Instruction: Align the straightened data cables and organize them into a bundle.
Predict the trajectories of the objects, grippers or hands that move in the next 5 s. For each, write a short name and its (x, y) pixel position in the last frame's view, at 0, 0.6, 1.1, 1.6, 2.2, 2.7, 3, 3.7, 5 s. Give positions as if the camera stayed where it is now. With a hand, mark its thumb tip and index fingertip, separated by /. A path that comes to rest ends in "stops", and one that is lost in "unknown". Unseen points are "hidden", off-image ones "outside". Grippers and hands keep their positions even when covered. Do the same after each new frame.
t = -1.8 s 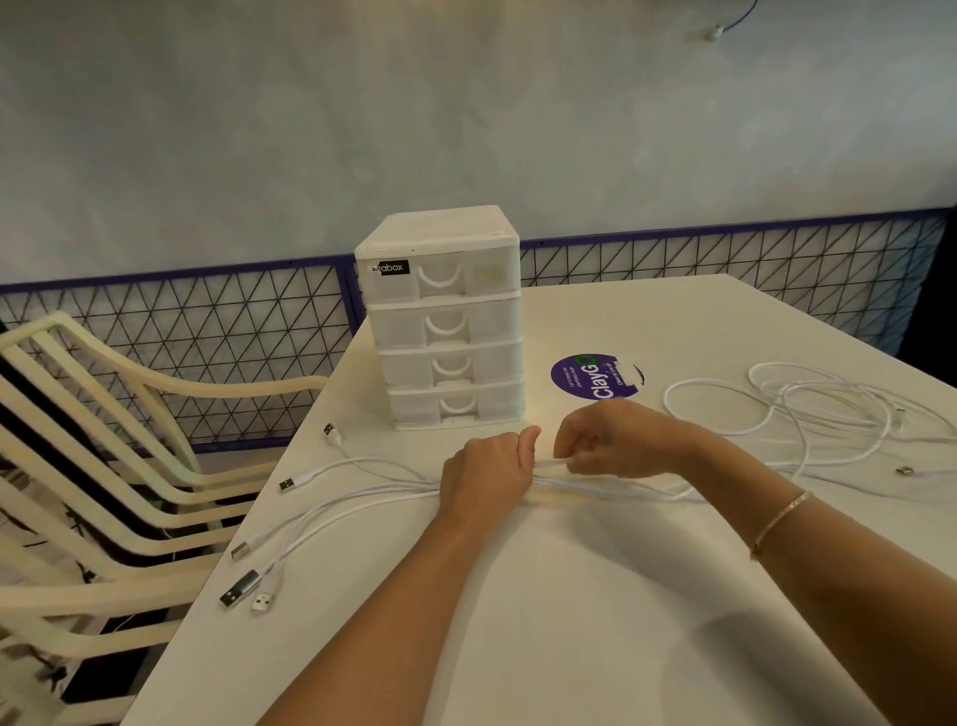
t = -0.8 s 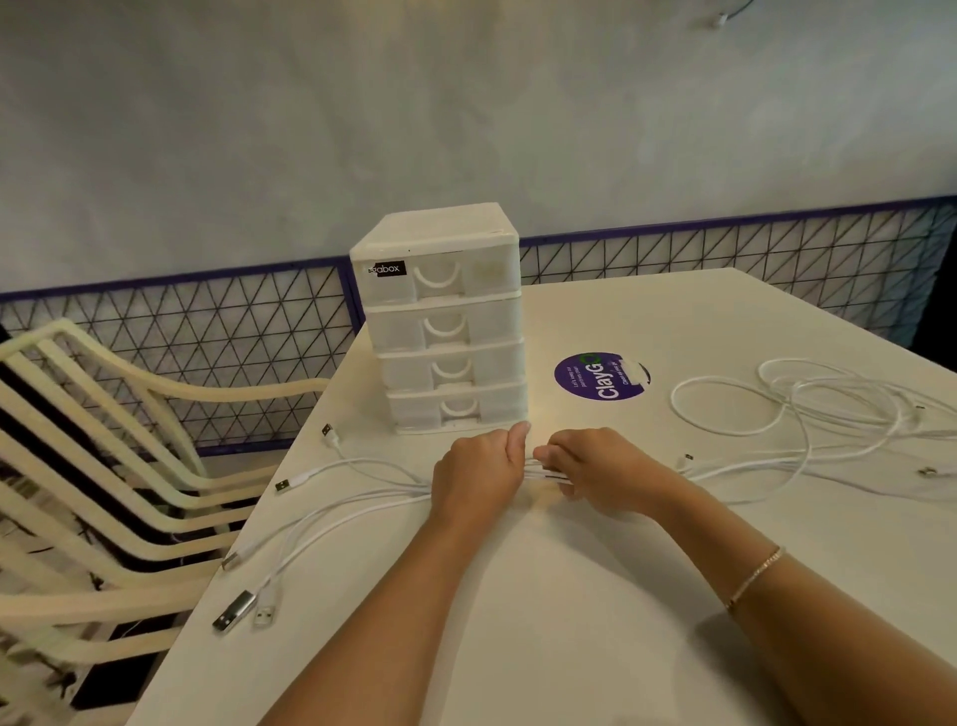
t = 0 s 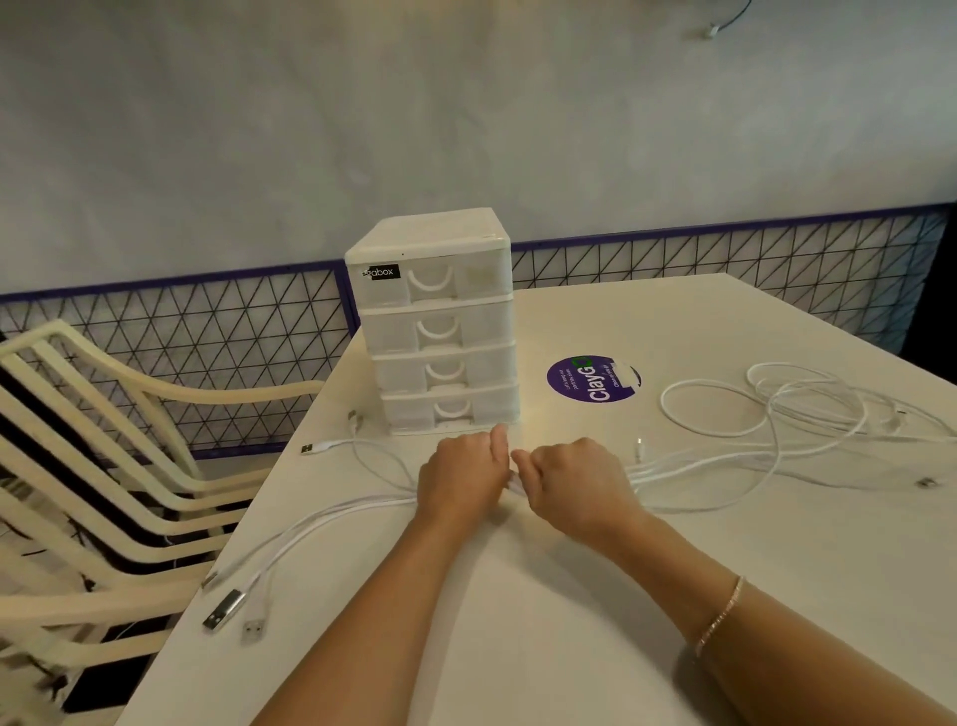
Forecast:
bundle of white data cables: (517, 482) (525, 478) (480, 506) (530, 486) (540, 484) (541, 474) (542, 475) (516, 479) (554, 460)
left hand: (496, 414)/(488, 451) (422, 431)/(407, 452) (313, 448)/(293, 477) (517, 423)/(502, 457) (529, 433)/(508, 476) (528, 462)/(523, 489) (531, 465)/(527, 493) (312, 477)/(316, 498) (536, 449)/(527, 480)
right hand: (517, 431)/(538, 465) (552, 431)/(576, 474) (510, 445)/(532, 483) (533, 430)/(549, 460) (543, 434)/(584, 474) (542, 461)/(553, 483) (549, 463)/(559, 486) (559, 466)/(557, 487) (567, 445)/(578, 477)

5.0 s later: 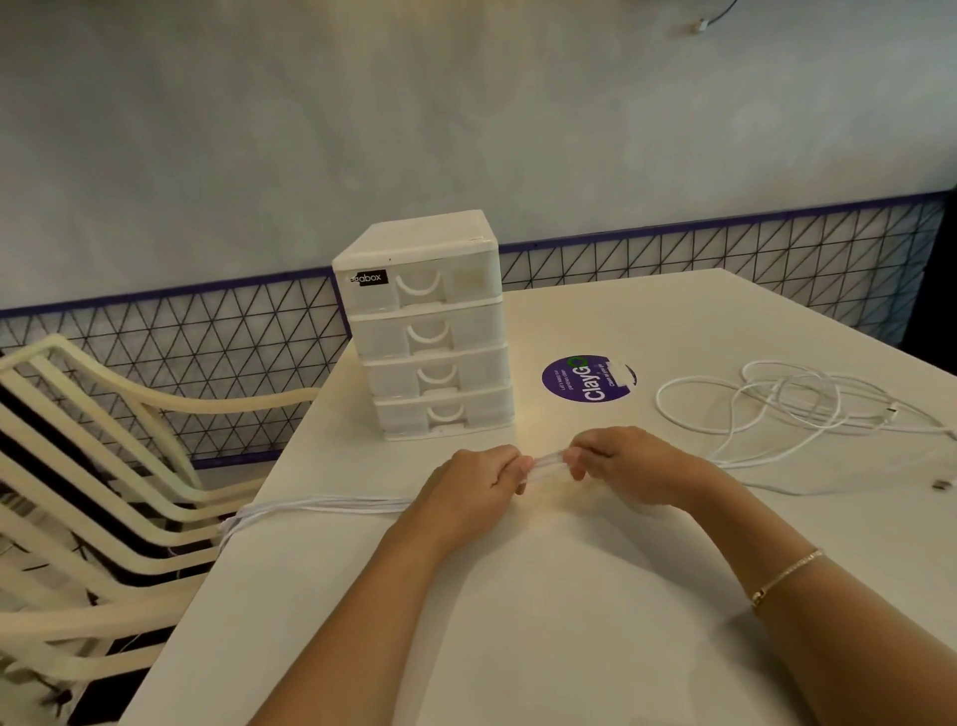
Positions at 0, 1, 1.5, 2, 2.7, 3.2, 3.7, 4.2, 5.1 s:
bundle of white data cables: (547, 463) (544, 456) (518, 450) (510, 451) (563, 472) (569, 461) (572, 442) (576, 444) (580, 430)
left hand: (529, 452)/(521, 484) (514, 459)/(512, 475) (387, 459)/(382, 481) (265, 448)/(277, 471) (556, 436)/(549, 461) (562, 426)/(568, 467) (555, 428)/(557, 467) (564, 444)/(562, 477) (564, 441)/(558, 478)
right hand: (560, 448)/(572, 480) (566, 431)/(578, 462) (563, 424)/(571, 456) (558, 432)/(566, 464) (563, 444)/(564, 468) (572, 420)/(566, 435) (577, 436)/(580, 471) (582, 419)/(578, 447) (584, 389)/(584, 428)

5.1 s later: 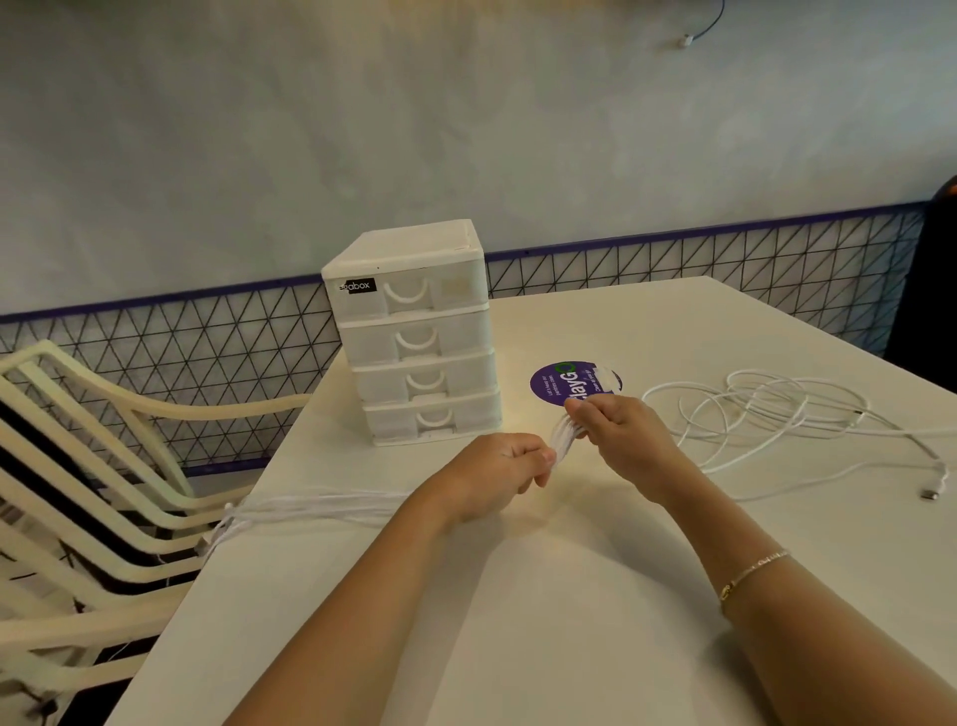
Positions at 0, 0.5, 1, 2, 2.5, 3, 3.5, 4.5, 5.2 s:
bundle of white data cables: (564, 434) (550, 444) (520, 438) (559, 454) (557, 449) (555, 461) (528, 447) (561, 460) (542, 451)
left hand: (548, 445)/(541, 481) (524, 448)/(523, 482) (327, 454)/(319, 482) (542, 442)/(531, 469) (554, 437)/(536, 472) (543, 465)/(533, 499) (367, 465)/(356, 492) (549, 425)/(547, 464) (521, 408)/(503, 457)
right hand: (568, 394)/(568, 431) (560, 410)/(563, 444) (568, 404)/(570, 434) (565, 417)/(569, 439) (556, 421)/(571, 460) (560, 419)/(576, 460) (571, 413)/(579, 453) (564, 439)/(567, 473) (549, 461)/(554, 485)

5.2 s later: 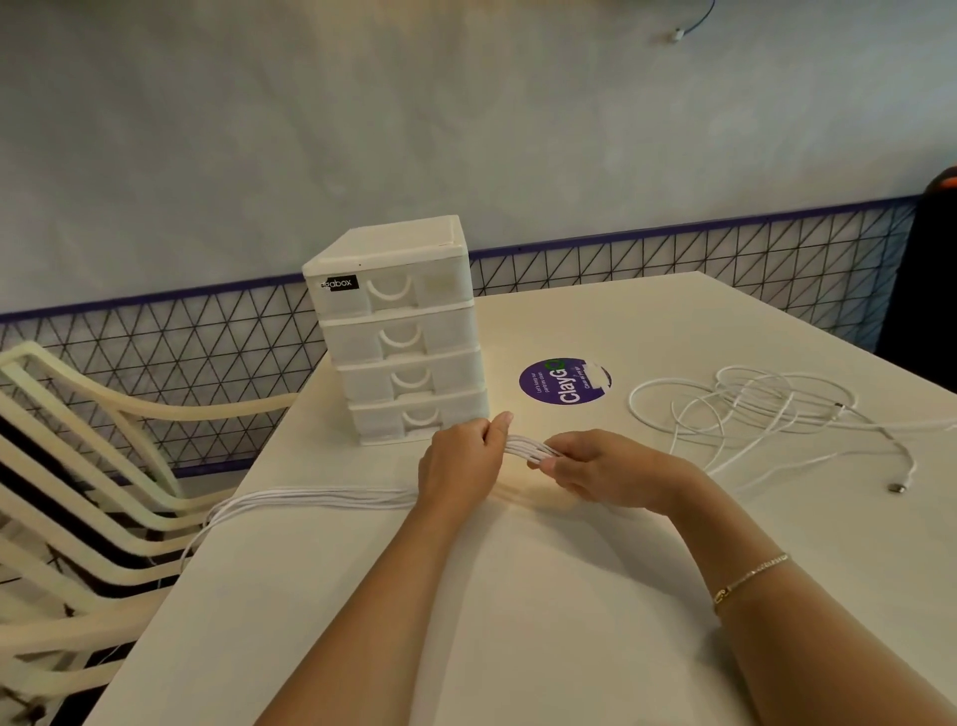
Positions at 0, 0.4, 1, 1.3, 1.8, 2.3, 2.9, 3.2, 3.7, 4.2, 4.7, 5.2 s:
bundle of white data cables: (528, 449) (555, 461) (528, 454) (531, 444) (494, 452) (555, 436) (571, 429) (555, 435) (544, 373) (560, 364) (598, 311) (607, 281)
left hand: (506, 406)/(489, 455) (535, 447)/(505, 483) (496, 435)/(470, 478) (408, 455)/(381, 495) (242, 451)/(233, 488) (541, 417)/(536, 417) (556, 408)/(562, 434) (530, 432)/(536, 464) (390, 454)/(378, 478) (364, 482)/(359, 508) (574, 348)/(549, 321) (634, 276)/(626, 295)
right hand: (535, 460)/(540, 483) (553, 423)/(547, 448) (553, 418)/(551, 444) (598, 401)/(594, 421) (589, 411)/(588, 438) (571, 407)/(566, 429) (568, 399)/(582, 447) (567, 393)/(576, 434) (622, 312)/(620, 352) (675, 277)/(672, 316) (658, 251)/(650, 292) (623, 250)/(622, 283)

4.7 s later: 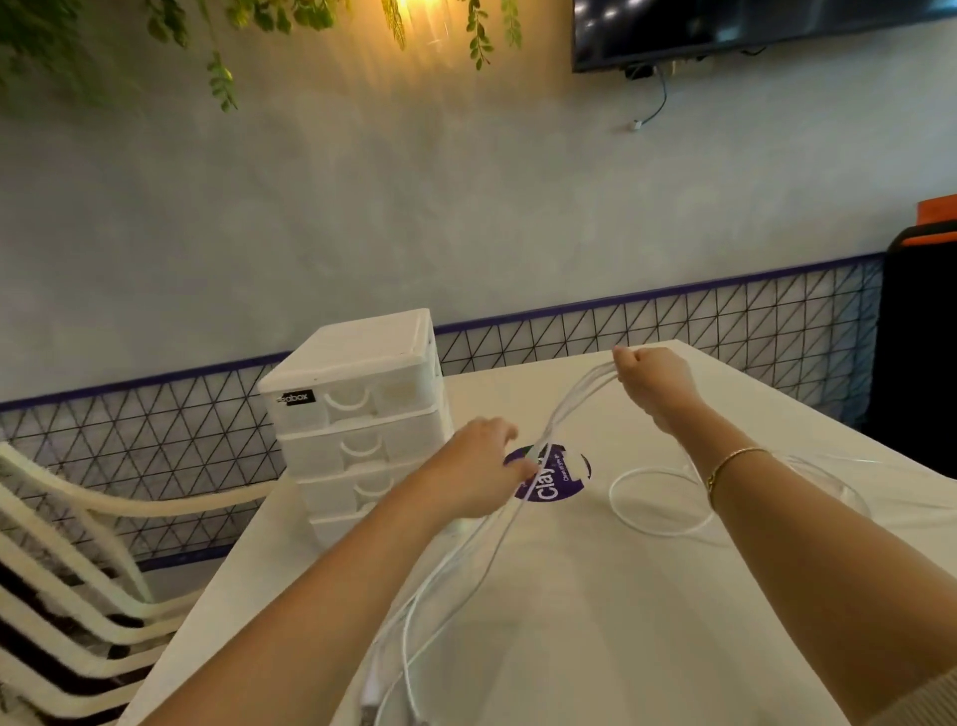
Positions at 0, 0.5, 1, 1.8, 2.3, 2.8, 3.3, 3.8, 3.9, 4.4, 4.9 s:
bundle of white data cables: (568, 404) (575, 374) (575, 324) (456, 277) (538, 298) (504, 374) (471, 591) (384, 720) (380, 725) outside outside
left hand: (539, 455)/(515, 422) (600, 370)/(594, 388) (567, 312)/(573, 338) (354, 135)/(375, 158) (427, 133)/(451, 152) (335, 235)/(365, 245) (310, 497)/(345, 491) (290, 631)/(330, 652) (283, 636)/(322, 660) (329, 624)/(345, 629) (237, 655)/(278, 623)
right hand: (621, 345)/(618, 384) (588, 343)/(591, 374) (584, 351)/(593, 378) (694, 369)/(700, 403) (644, 256)/(650, 200) (642, 553)/(641, 568) outside/(951, 678) (324, 605)/(297, 565) (318, 610)/(312, 590) (355, 604)/(355, 582) (630, 413)/(656, 413)

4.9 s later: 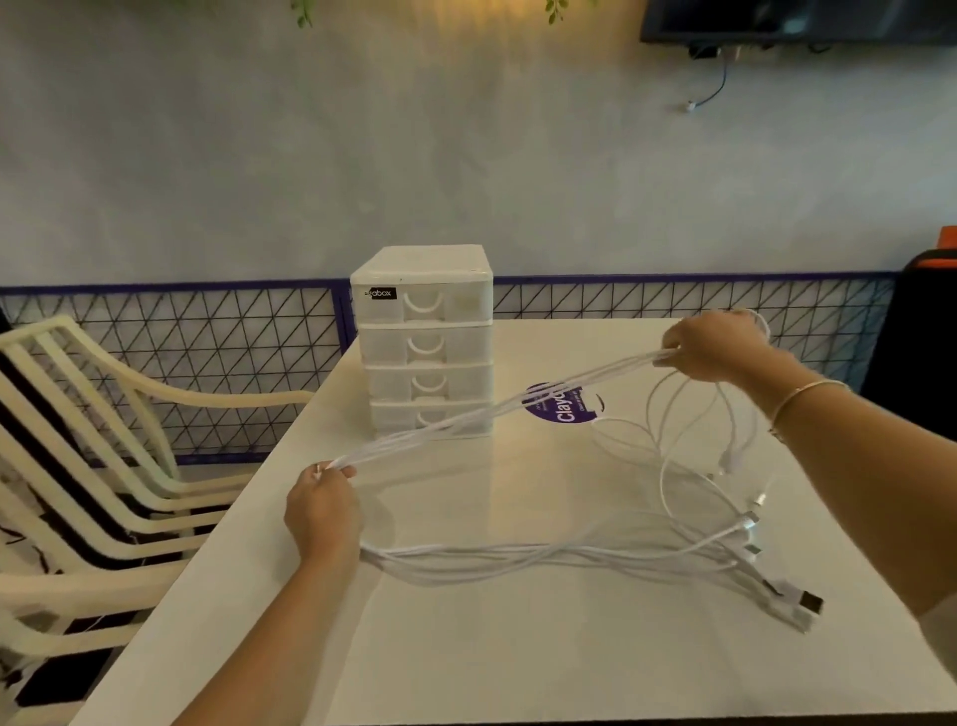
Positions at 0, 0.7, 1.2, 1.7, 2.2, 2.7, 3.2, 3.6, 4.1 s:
bundle of white data cables: (411, 557) (405, 556) (411, 556) (410, 557) (387, 562) (381, 564) (383, 577) stops
single white data cable: hidden (754, 439) (742, 287) (688, 400) stops
left hand: (321, 482)/(353, 465) (323, 481)/(345, 466) (323, 484)/(344, 469) (332, 483)/(355, 469) (335, 486)/(355, 485) (360, 450)/(376, 471) (379, 446)/(387, 473) (362, 447)/(368, 466) (372, 447)/(371, 464)
right hand: (654, 350)/(675, 354) (722, 386)/(756, 365) (691, 185)/(702, 188) (485, 378)/(498, 360) (360, 457)/(357, 475) (371, 455)/(377, 465) (393, 461)/(396, 460) (378, 446)/(396, 467) (425, 463)/(412, 458)

